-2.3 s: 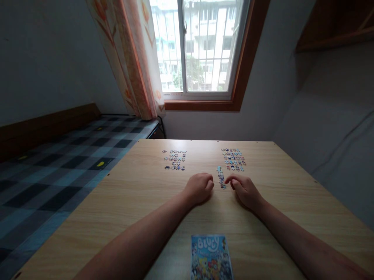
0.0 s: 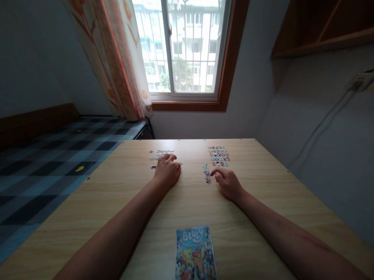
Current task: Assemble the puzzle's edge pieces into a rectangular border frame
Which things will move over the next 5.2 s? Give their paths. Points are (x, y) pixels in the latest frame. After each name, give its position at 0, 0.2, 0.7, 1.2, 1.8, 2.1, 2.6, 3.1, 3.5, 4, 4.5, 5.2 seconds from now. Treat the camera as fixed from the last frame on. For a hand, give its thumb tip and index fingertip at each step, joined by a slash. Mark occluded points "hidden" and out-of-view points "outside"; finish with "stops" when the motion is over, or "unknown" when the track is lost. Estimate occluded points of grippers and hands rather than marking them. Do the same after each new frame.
small blue-purple puzzle piece: (181, 164) (194, 175) (208, 190) (209, 189) (210, 184) stops
left hand: (181, 167)/(181, 170) (191, 177)/(193, 179) (202, 193)/(206, 193) (205, 190)/(205, 191) (207, 183)/(206, 187) (208, 184)/(208, 186) (207, 183)/(208, 183) (208, 184)/(205, 182) (208, 182)/(208, 178) (201, 178)/(204, 177) (201, 176)/(204, 175) (204, 185)/(206, 186)
right hand: (217, 174)/(211, 177) (218, 172)/(212, 175) (217, 173)/(211, 178) (215, 175)/(209, 180) (214, 175)/(209, 182) (214, 175)/(209, 182) (217, 174)/(212, 180) (217, 173)/(214, 181) (217, 172)/(214, 180) (220, 171)/(219, 181) (219, 172)/(219, 179) (217, 174)/(213, 179)

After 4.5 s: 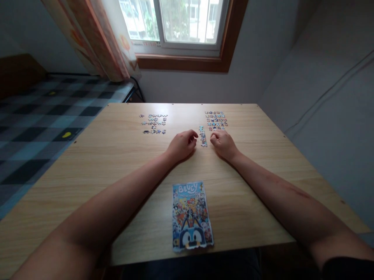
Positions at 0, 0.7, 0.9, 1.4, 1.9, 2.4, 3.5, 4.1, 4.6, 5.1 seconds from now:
small pink-purple puzzle piece: (142, 116) (142, 116) (142, 116) (142, 116) (142, 116) (142, 116) (138, 114) (196, 149) (198, 149) (205, 147)
left hand: (194, 140)/(197, 139) (197, 148)/(199, 149) (197, 149)/(198, 150) (195, 150)/(195, 151) (194, 150)/(194, 152) (162, 117)/(164, 118) (140, 113)/(135, 114) (195, 147)/(198, 146) (198, 148)/(199, 143) (199, 148)/(201, 144)
right hand: (213, 136)/(212, 143) (211, 138)/(206, 142) (210, 140)/(205, 141) (208, 138)/(203, 140) (207, 140)/(203, 142) (208, 140)/(203, 141) (209, 137)/(203, 139) (209, 139)/(204, 138) (203, 150)/(200, 151) (209, 148)/(207, 149)

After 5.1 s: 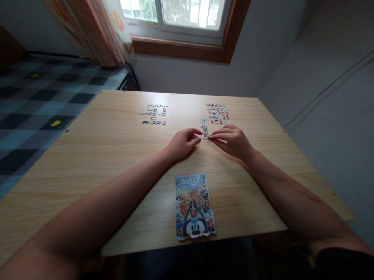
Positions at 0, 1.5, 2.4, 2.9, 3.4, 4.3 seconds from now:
left hand: (200, 140)/(203, 136) (198, 142)/(204, 139) (198, 142)/(203, 139) (197, 142)/(203, 139) (198, 140)/(200, 143) (196, 140)/(195, 145)

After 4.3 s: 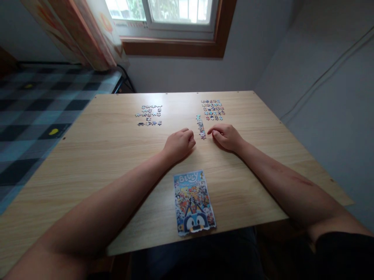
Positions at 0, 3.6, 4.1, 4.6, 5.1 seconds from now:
small dark purple puzzle piece: (159, 110) (159, 110) (165, 113) (171, 116) (190, 142)

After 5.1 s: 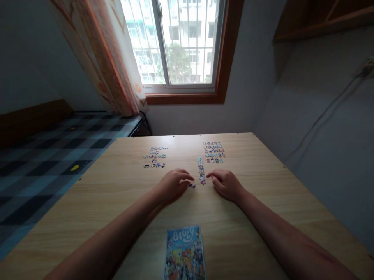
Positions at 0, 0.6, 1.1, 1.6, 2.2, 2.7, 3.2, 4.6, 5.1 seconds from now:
small dark purple puzzle piece: (192, 186) (194, 187) (204, 186) (204, 184) (204, 184) (205, 184) (203, 187) stops
left hand: (189, 183)/(194, 183) (193, 187)/(194, 187) (204, 187)/(202, 186) (204, 186)/(204, 187) (205, 187)/(204, 187) (204, 187)/(205, 184) (202, 185)/(203, 186) (199, 187)/(202, 189) (199, 188)/(202, 189)

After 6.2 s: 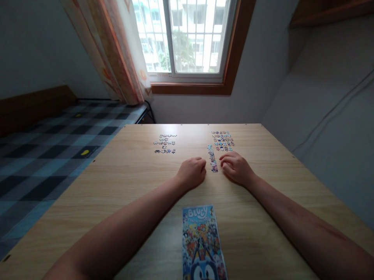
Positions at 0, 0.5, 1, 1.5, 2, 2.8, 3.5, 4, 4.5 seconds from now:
left hand: (203, 168)/(203, 172) (200, 169)/(199, 173) (198, 169)/(199, 173) (199, 171)/(199, 175) (199, 170)/(200, 174) (200, 170)/(200, 173) (190, 149)/(187, 153) (165, 136)/(167, 135) (168, 136)/(169, 135)
right hand: (224, 163)/(222, 169) (223, 162)/(221, 168) (222, 161)/(219, 166) (222, 162)/(219, 165) (221, 162)/(219, 165) (222, 160)/(218, 160) (225, 157)/(219, 151) (226, 156)/(219, 153) (226, 155)/(220, 154)

